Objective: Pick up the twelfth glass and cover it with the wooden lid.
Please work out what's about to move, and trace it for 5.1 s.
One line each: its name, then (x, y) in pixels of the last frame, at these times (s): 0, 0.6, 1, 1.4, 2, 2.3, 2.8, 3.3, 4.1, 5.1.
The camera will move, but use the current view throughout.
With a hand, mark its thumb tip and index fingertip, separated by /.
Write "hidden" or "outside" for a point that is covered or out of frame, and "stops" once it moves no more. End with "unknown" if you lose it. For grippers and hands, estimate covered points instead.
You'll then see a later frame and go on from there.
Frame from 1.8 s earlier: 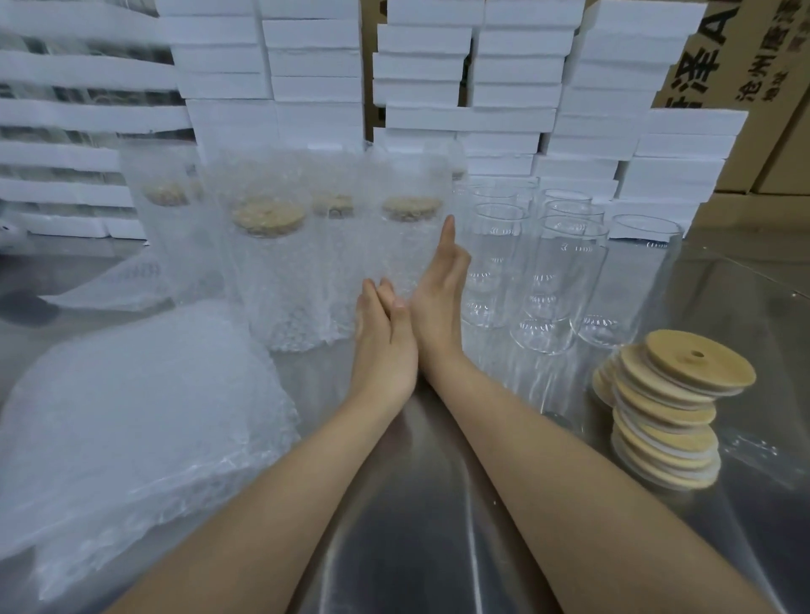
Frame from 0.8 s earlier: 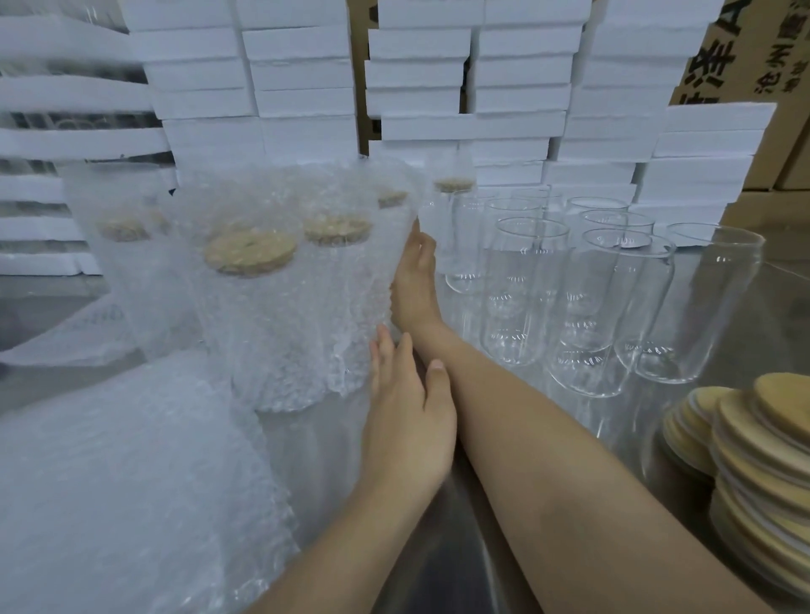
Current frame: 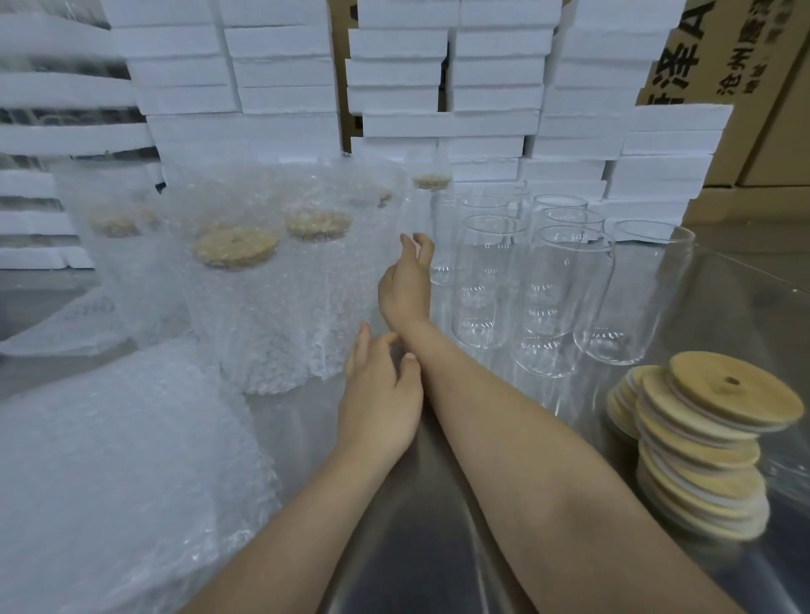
clear drinking glass: hidden hidden (412, 224) (411, 119) (386, 248) (341, 298) (373, 296) (461, 318) (426, 311) (470, 295)
left hand: (405, 347)/(405, 325) (406, 351)/(405, 331) (408, 352)/(412, 338) (413, 350)/(412, 330) (438, 343)/(339, 282) (430, 349)/(341, 252) (435, 331)/(339, 273) (409, 340)/(411, 288) (446, 347)/(428, 320) (468, 385)/(422, 297)
right hand: (402, 269)/(405, 237) (396, 231)/(388, 194) (398, 217)/(388, 184) (400, 173)/(389, 103) (444, 350)/(420, 303) (396, 372)/(399, 362) (447, 324)/(427, 321) (503, 299)/(460, 291) (469, 320)/(445, 304) (483, 307)/(510, 262)

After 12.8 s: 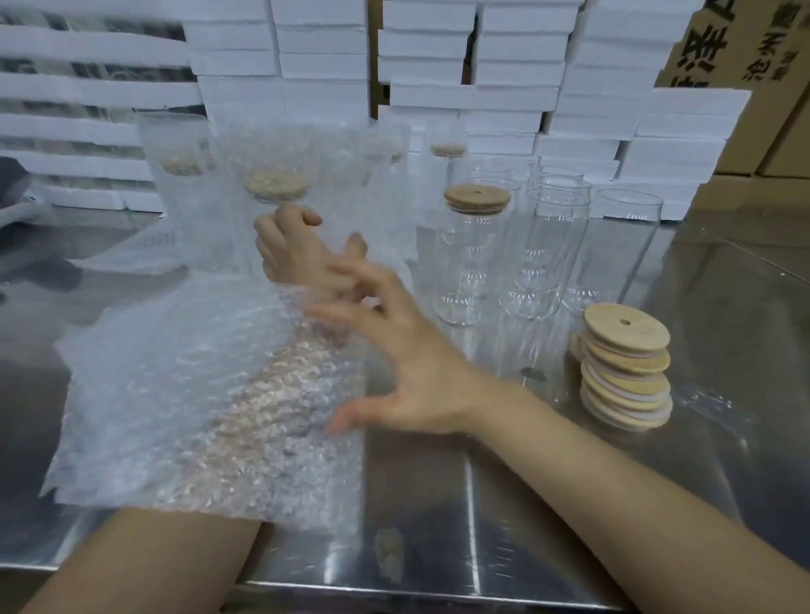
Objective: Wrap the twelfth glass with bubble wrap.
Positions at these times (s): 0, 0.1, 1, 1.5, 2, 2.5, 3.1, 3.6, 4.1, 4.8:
clear drinking glass: (468, 260) (468, 260) (468, 260) (468, 260) (476, 261) (529, 207) (496, 262) (467, 263) (437, 263) (402, 277)
round wooden lid: (477, 196) (477, 196) (477, 196) (477, 196) (493, 206) (611, 160) (556, 199) (530, 214) (500, 241) (460, 259)
bubble wrap bag: hidden (234, 414) (460, 313) (408, 301) (386, 309) (381, 301) (401, 301) (416, 291) (365, 286) (371, 283)
right hand: (316, 401)/(305, 297) (312, 427)/(290, 337) unknown

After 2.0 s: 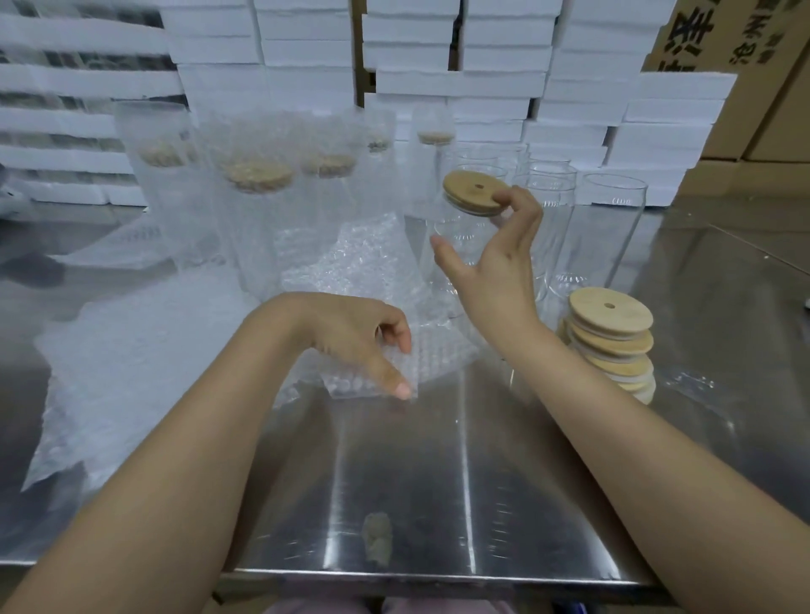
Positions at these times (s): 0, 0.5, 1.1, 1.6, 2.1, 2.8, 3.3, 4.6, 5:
clear drinking glass: (461, 247) (510, 189) (479, 246) (450, 248) (420, 248) (387, 263) (370, 197) (472, 233) (435, 264)
round wooden lid: (477, 191) (592, 141) (539, 182) (513, 197) (484, 225) (444, 245) (403, 169) (494, 161) (441, 195)
bubble wrap bag: (373, 297) (368, 290) (389, 290) (402, 279) (350, 274) (356, 271) (383, 184) (472, 208) (439, 234)
bubble wrap bag: (361, 354) (361, 354) (361, 354) (361, 354) (361, 354) (361, 354) (361, 354) (417, 374) (427, 374)
left hand: (412, 389)/(409, 355) (391, 290)/(387, 291) (392, 256)/(399, 280) (416, 217)/(421, 210) (454, 282)/(433, 184) (414, 292)/(426, 191) (438, 233)/(337, 110) (388, 260)/(371, 295) (438, 248)/(413, 218)
right hand: (437, 237)/(490, 195) (511, 177)/(603, 159) (485, 204)/(551, 180) (458, 226)/(528, 212) (427, 230)/(497, 243) (421, 242)/(460, 273) (453, 202)/(475, 212) (449, 209)/(502, 178) (475, 192)/(500, 167)

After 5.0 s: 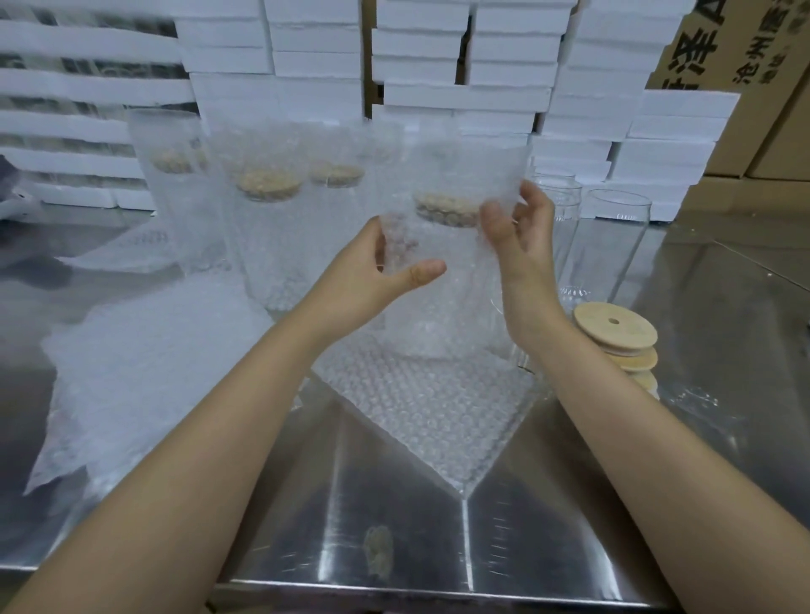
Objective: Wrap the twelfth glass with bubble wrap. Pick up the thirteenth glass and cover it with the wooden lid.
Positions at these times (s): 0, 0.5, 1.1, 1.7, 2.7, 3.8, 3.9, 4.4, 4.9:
clear drinking glass: (440, 276) (477, 268) (410, 216) (402, 210) (378, 210) (397, 215) stops
round wooden lid: (448, 209) (504, 204) (416, 155) (409, 159) (378, 160) (394, 164) stops
bubble wrap bag: (445, 247) (480, 243) (407, 193) (402, 194) (379, 196) (396, 199) stops
bubble wrap bag: (424, 392) (424, 392) (424, 392) (433, 386) (432, 384) (406, 361) (409, 363) (404, 360) (413, 363)
clear drinking glass: (540, 252) (540, 252) (540, 252) (540, 252) (540, 252) (540, 252) (540, 252) (540, 252) (485, 223)
left hand: (444, 260)/(419, 230) (370, 239)/(390, 248) (381, 284)/(365, 240) (400, 303)/(401, 314) (407, 302)/(398, 294) (337, 292)/(360, 267) (372, 284)/(393, 267) (458, 338)/(458, 324) (455, 303)/(458, 242)
right hand: (482, 207)/(506, 181) (463, 221)/(519, 189) (376, 173)/(443, 135) (373, 169)/(433, 144) (376, 234)/(410, 202) (465, 287)/(447, 257) (478, 281)/(475, 243) (485, 273)/(577, 249) (445, 271)/(516, 226)

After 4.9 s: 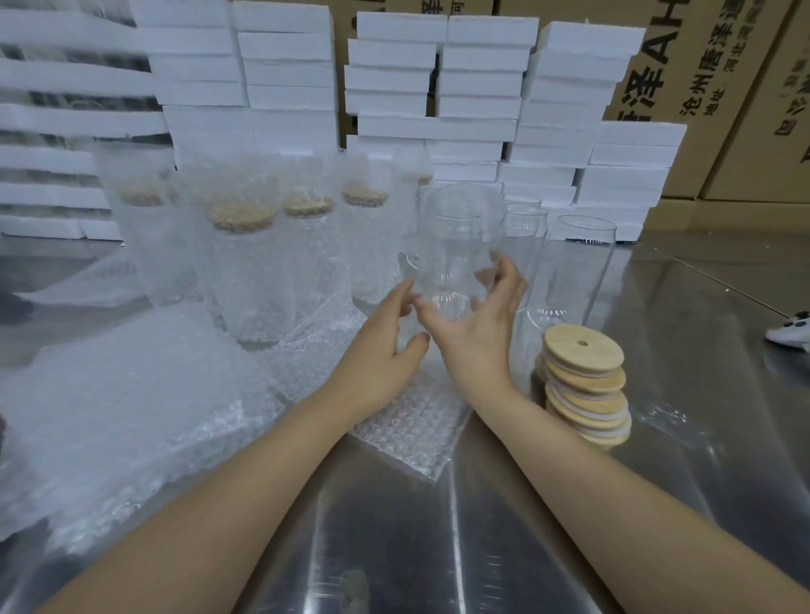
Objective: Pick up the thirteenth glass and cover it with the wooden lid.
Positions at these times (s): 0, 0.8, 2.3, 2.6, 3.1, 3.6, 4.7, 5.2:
clear drinking glass: (456, 251) (404, 261) (420, 276) (403, 275) (382, 276) (389, 275) (429, 331) (438, 346)
round wooden lid: (583, 346) (583, 346) (583, 346) (583, 346) (594, 347) (573, 353) (486, 267) (463, 278)
left hand: (429, 329)/(429, 270) (422, 308)/(385, 248) (401, 288)/(404, 280) (436, 318)/(373, 269) (380, 266)/(382, 285) (377, 266)/(403, 291) (413, 296)/(453, 322) (424, 302)/(458, 326)
right hand: (418, 299)/(485, 253) (396, 312)/(440, 238) (423, 280)/(449, 249) (411, 282)/(431, 239) (504, 318)/(509, 296) (497, 345)/(483, 314) (511, 240)/(480, 243) (479, 254)/(452, 261)

